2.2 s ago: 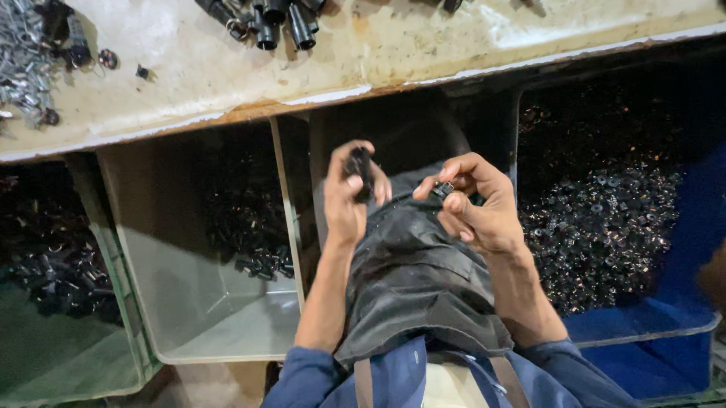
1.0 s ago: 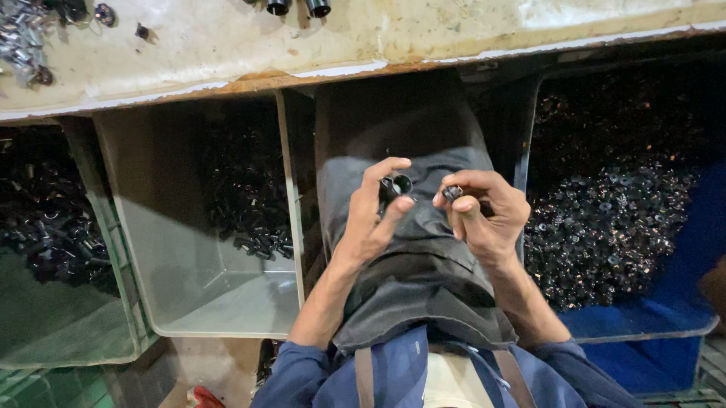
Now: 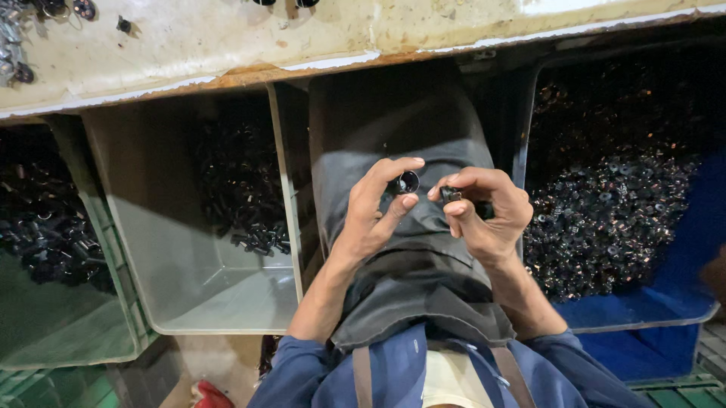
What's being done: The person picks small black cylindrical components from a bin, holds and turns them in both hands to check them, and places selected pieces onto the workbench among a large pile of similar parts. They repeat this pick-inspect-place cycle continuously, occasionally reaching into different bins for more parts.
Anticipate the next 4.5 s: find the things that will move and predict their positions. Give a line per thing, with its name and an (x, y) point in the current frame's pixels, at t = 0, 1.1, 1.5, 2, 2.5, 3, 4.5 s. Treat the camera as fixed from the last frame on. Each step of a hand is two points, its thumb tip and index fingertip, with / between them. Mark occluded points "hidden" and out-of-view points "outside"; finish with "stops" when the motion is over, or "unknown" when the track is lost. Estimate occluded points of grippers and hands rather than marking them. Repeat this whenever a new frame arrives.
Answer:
black cylindrical lock housing: (405, 184) (410, 190) (343, 190) (353, 193) hidden hidden hidden
small round black contact insert: (450, 195) (423, 185) hidden hidden hidden hidden hidden
black cylindrical lock housing: hidden hidden hidden hidden hidden (303, 51) (375, 177)
small round black contact insert: hidden hidden hidden hidden (428, 156) (443, 140) (389, 176)
left hand: (420, 198)/(417, 164) (428, 201)/(426, 154) (337, 166)/(347, 176) (340, 172)/(351, 184) (279, 114)/(275, 107) (297, 33)/(284, 21) (378, 184)/(390, 156)
right hand: (448, 198)/(456, 180) (431, 181)/(435, 176) (405, 196)/(403, 178) (372, 192)/(375, 192) (431, 155)/(419, 147) (453, 148)/(449, 123) (378, 173)/(368, 152)

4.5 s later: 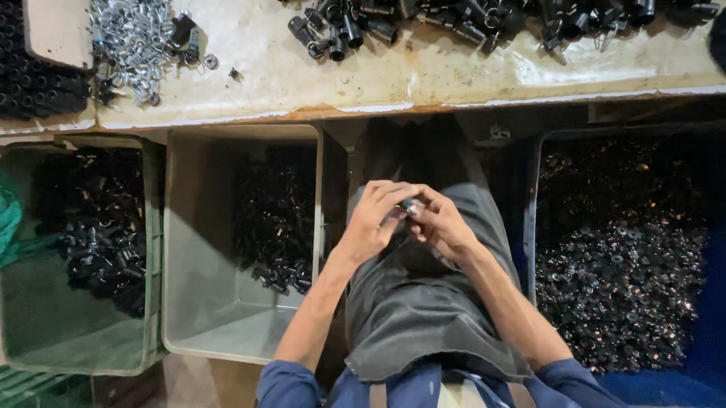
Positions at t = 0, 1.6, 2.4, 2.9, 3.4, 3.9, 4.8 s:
black cylindrical lock housing: hidden hidden (386, 33) (421, 182) (412, 201) hidden hidden
small round black contact insert: hidden hidden (444, 200) (451, 193) (422, 196) hidden hidden
left hand: (404, 215)/(417, 189) (408, 224)/(406, 194) (384, 35)/(395, 0) (431, 197)/(433, 165) (426, 209)/(424, 172) (310, 182)/(304, 171) (376, 137)/(374, 115)
right hand: (405, 204)/(398, 189) (410, 206)/(407, 201) (455, 201)/(442, 193) (459, 195)/(459, 184) (427, 194)/(427, 188) (431, 37)/(432, 13) (422, 72)/(418, 52)

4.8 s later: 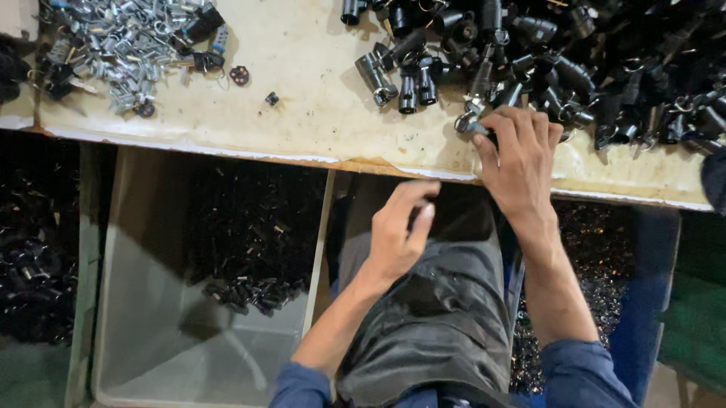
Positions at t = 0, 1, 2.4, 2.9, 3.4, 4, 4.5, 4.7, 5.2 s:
black cylindrical lock housing: (499, 131) (484, 201) (487, 169) stops
silver lock cylinder with key: (471, 125) (502, 210) (423, 118) (423, 115) (423, 116) (420, 115) (417, 122) (423, 133) (423, 133)
small metal ring: hidden hidden hidden hidden hidden hidden (475, 287) (480, 262) hidden
left hand: (430, 204)/(434, 183) (465, 204)/(459, 188) (424, 112)/(423, 92) (423, 115)/(422, 96) (421, 115)/(422, 98) (413, 114)/(413, 95) (398, 127)/(408, 100) (411, 138)/(423, 108) (507, 172)/(514, 137)
right hand: (478, 140)/(485, 124) (486, 210)/(501, 198) outside outside unknown

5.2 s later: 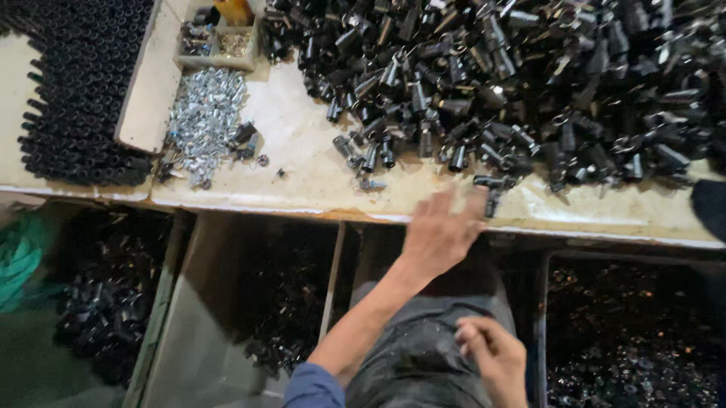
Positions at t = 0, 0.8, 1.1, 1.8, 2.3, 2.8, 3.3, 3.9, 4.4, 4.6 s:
black cylindrical lock housing: (491, 204) (466, 250) (408, 344) (429, 299) (410, 315) (363, 308) (416, 288) (412, 291) (392, 291) (396, 297)
silver lock cylinder with key: (372, 185) (372, 185) (372, 185) (372, 185) (372, 185) (375, 187) (440, 293) (468, 283) (426, 300) (414, 299)
left hand: (473, 221)/(468, 190) (485, 258)/(481, 240) (414, 349)/(419, 326) (426, 311)/(417, 292) (414, 326)/(403, 309) (367, 315)/(355, 300) (416, 296)/(407, 280) (410, 299)/(398, 284) (392, 302)/(383, 286) (396, 308)/(386, 292)
right hand: (467, 329)/(460, 324) (515, 316)/(512, 307) (470, 329)/(464, 323) (453, 306)/(455, 297) (422, 310)/(429, 305) (386, 195)/(392, 185) (438, 297)/(441, 288) (469, 283)/(460, 275) (434, 315)/(423, 290) (423, 317)/(416, 297)

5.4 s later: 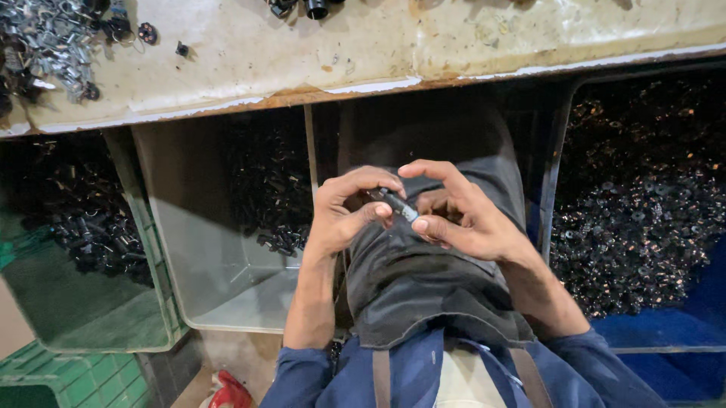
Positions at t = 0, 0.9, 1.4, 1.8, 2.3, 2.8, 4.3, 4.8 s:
black cylindrical lock housing: (388, 198) (395, 198) (332, 195) (349, 187) (368, 177) (410, 182) (391, 166) (419, 169)
handful of small black contact inserts: hidden hidden hidden hidden hidden hidden (588, 167) (535, 167)
left hand: (390, 204)/(393, 185) (401, 206)/(397, 183) (333, 189)/(316, 170) (395, 211)/(389, 187) (381, 179)/(376, 161) (426, 188)/(421, 170) (407, 172)/(404, 155) (439, 176)/(434, 154)
right hand: (415, 220)/(404, 168) (415, 192)/(423, 170) (219, 240)/(189, 241) unknown

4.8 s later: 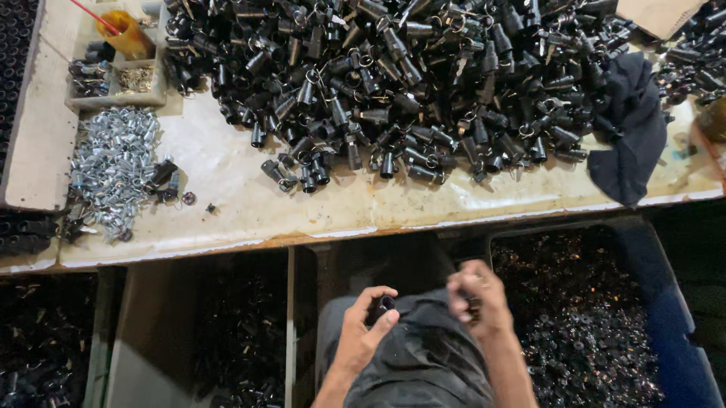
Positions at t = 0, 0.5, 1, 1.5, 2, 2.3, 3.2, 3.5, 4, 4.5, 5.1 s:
black cylindrical lock housing: (381, 307) (367, 315) (379, 323) (377, 318) (384, 308) (381, 322) hidden hidden hidden hidden hidden
handful of small black contact inserts: (471, 304) (412, 327) (416, 335) (415, 319) (421, 312) (414, 320) (411, 328) (436, 326) (427, 317) (399, 329) (417, 321)
black lock housing with key: (309, 179) (309, 179) (309, 179) (309, 179) (309, 179) (309, 179) (309, 179) (294, 201) (391, 304) (353, 327) hidden
left hand: (397, 313)/(392, 295) (392, 314)/(385, 303) (396, 323)/(396, 306) (391, 324)/(389, 301) (390, 317)/(389, 295) (383, 331)/(388, 286) (318, 226)/(294, 211) (296, 209)/(284, 199) (395, 316)/(393, 278) (349, 325)/(351, 317) (323, 175)/(323, 176)
right hand: (463, 272)/(465, 273) (402, 312)/(396, 301) (404, 316)/(403, 316) (397, 317)/(400, 306) (403, 304)/(405, 296) (387, 319)/(389, 310) (402, 307)/(391, 298) (431, 303)/(422, 294) (403, 313)/(411, 298) (380, 318)/(378, 308) (413, 296)/(400, 282)

